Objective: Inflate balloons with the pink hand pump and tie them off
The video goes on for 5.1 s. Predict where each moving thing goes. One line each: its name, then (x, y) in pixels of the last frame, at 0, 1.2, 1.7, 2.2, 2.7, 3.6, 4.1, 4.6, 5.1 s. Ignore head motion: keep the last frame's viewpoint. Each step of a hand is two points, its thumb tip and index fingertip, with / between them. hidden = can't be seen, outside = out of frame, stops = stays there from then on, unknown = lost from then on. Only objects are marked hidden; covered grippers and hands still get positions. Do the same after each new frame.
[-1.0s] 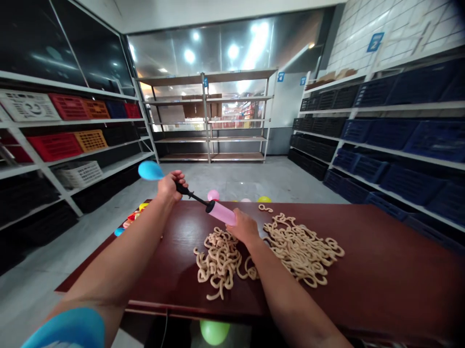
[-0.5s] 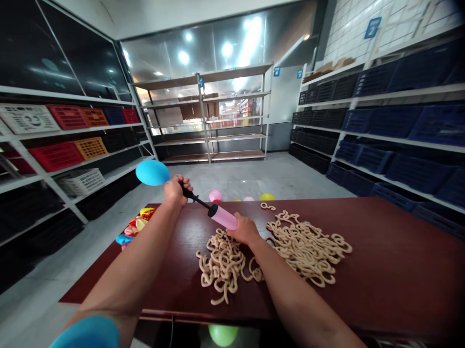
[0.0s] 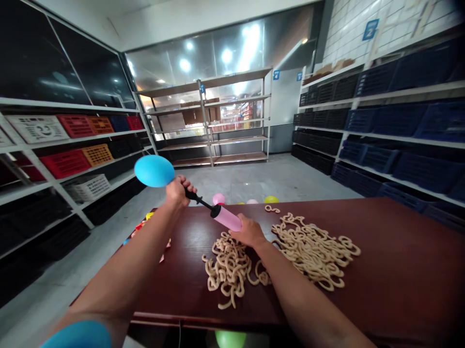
light blue balloon: (154, 171) (130, 146) (169, 174) (136, 151) (149, 163) (149, 167) (147, 165) (120, 152) (162, 169)
left hand: (186, 179)/(181, 181) (174, 165)/(169, 165) (202, 189)/(198, 190) (183, 171)/(178, 171) (192, 182)/(186, 183) (193, 186)/(187, 187) (192, 185)/(188, 185) (179, 176)/(173, 177) (202, 190)/(198, 190)

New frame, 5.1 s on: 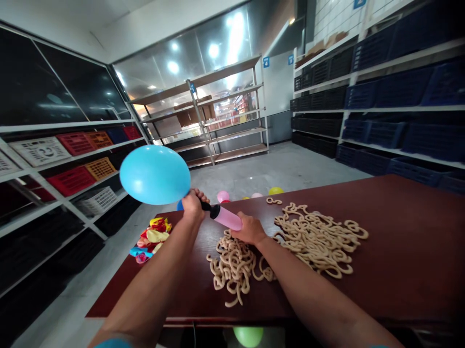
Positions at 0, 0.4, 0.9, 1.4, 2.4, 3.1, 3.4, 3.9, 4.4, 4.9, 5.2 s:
light blue balloon: (155, 175) (107, 162) (147, 173) (91, 155) (70, 159) (108, 168) (72, 155) (138, 177) (81, 163) (130, 176) (74, 161)
left hand: (198, 191)/(193, 192) (174, 181)/(168, 182) (195, 191)/(190, 192) (167, 178)/(161, 178) (159, 180)/(153, 181) (180, 190)/(174, 191) (164, 180)/(158, 180) (192, 196)/(187, 197) (168, 182)/(162, 184) (189, 194)/(184, 196) (164, 184)/(158, 184)

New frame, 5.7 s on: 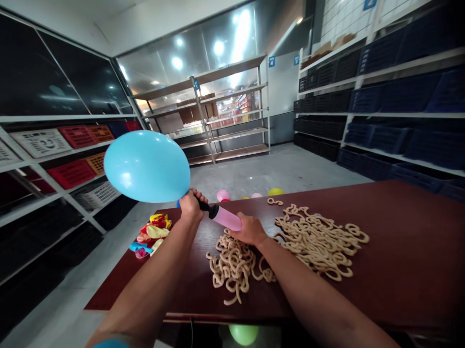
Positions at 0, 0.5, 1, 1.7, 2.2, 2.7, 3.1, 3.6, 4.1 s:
light blue balloon: (147, 166) (77, 151) (142, 169) (134, 173) (98, 158) (143, 169) (94, 155) (130, 167) (91, 152)
left hand: (198, 193)/(193, 194) (166, 177)/(160, 179) (197, 190)/(191, 194) (190, 191)/(185, 191) (176, 182)/(170, 182) (197, 192)/(193, 193) (177, 181)/(171, 181) (194, 189)/(189, 190) (177, 179)/(172, 180)

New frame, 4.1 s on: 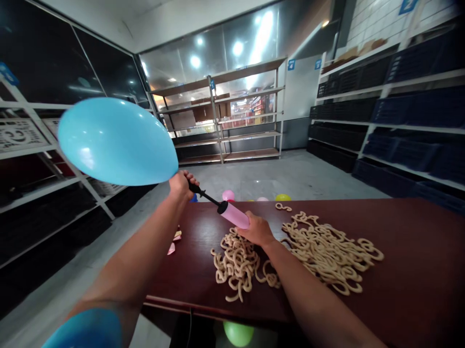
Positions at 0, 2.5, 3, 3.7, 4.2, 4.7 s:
light blue balloon: (118, 141) (258, 193) (257, 193) (243, 180) (219, 187) (228, 182)
pink hand pump: (228, 211) (246, 241) stops
beige balloon tie: hidden hidden hidden hidden (234, 231) (239, 219)
left hand: (190, 174)/(185, 174) (239, 234)/(242, 234) (238, 237)/(235, 239) (228, 216)/(228, 220) (221, 210)/(221, 212) (228, 215)/(230, 219)

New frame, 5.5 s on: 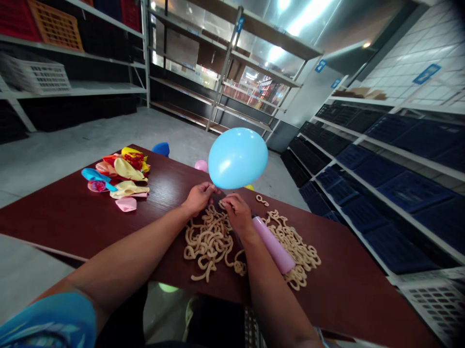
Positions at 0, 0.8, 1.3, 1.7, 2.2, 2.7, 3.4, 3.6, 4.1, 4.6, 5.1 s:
light blue balloon: (238, 159) (229, 164) (233, 162) (245, 167) (241, 161) (257, 168) (241, 174) (240, 172) (227, 167) (226, 166) (230, 169)
beige balloon tie: (222, 201) (220, 199) (217, 185) (194, 182) (215, 189) (216, 189) (217, 191) (218, 191) stops
left hand: (218, 187)/(218, 193) (216, 186)/(215, 192) (216, 190)/(215, 196) (209, 184)/(205, 188) (219, 192)/(215, 194) (217, 189)/(214, 191) (215, 188)/(213, 196) (217, 188)/(215, 196) (217, 190)/(215, 198) (218, 191)/(216, 201) (220, 192)/(218, 203)
right hand: (226, 203)/(221, 201) (228, 205)/(227, 209) (215, 167)/(214, 170) (198, 172)/(193, 163) (218, 195)/(214, 189) (217, 196)/(214, 200) (222, 197)/(218, 199) (226, 195)/(221, 197) (218, 200)/(214, 200) (226, 197)/(220, 196) (221, 195)/(222, 195)

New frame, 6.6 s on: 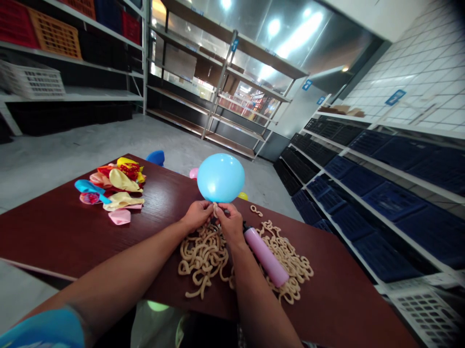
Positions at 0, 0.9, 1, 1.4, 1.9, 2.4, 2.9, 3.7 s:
light blue balloon: (221, 178) (216, 177) (213, 180) (206, 182) (214, 177) (199, 161) (183, 159) hidden
beige balloon tie: (216, 208) (222, 209) (221, 209) (224, 210) (218, 201) (212, 179) hidden hidden
left hand: (218, 204)/(214, 213) (221, 207)/(217, 215) (223, 211)/(219, 218) (224, 216)/(217, 220) (216, 200)/(209, 212) (216, 187)/(215, 192) (174, 180)/(176, 179) (174, 164)/(168, 164)
right hand: (218, 207)/(217, 206) (226, 206)/(227, 207) (228, 205)/(228, 207) (230, 205)/(230, 206) (225, 205)/(224, 206) (219, 210)/(222, 193) stops

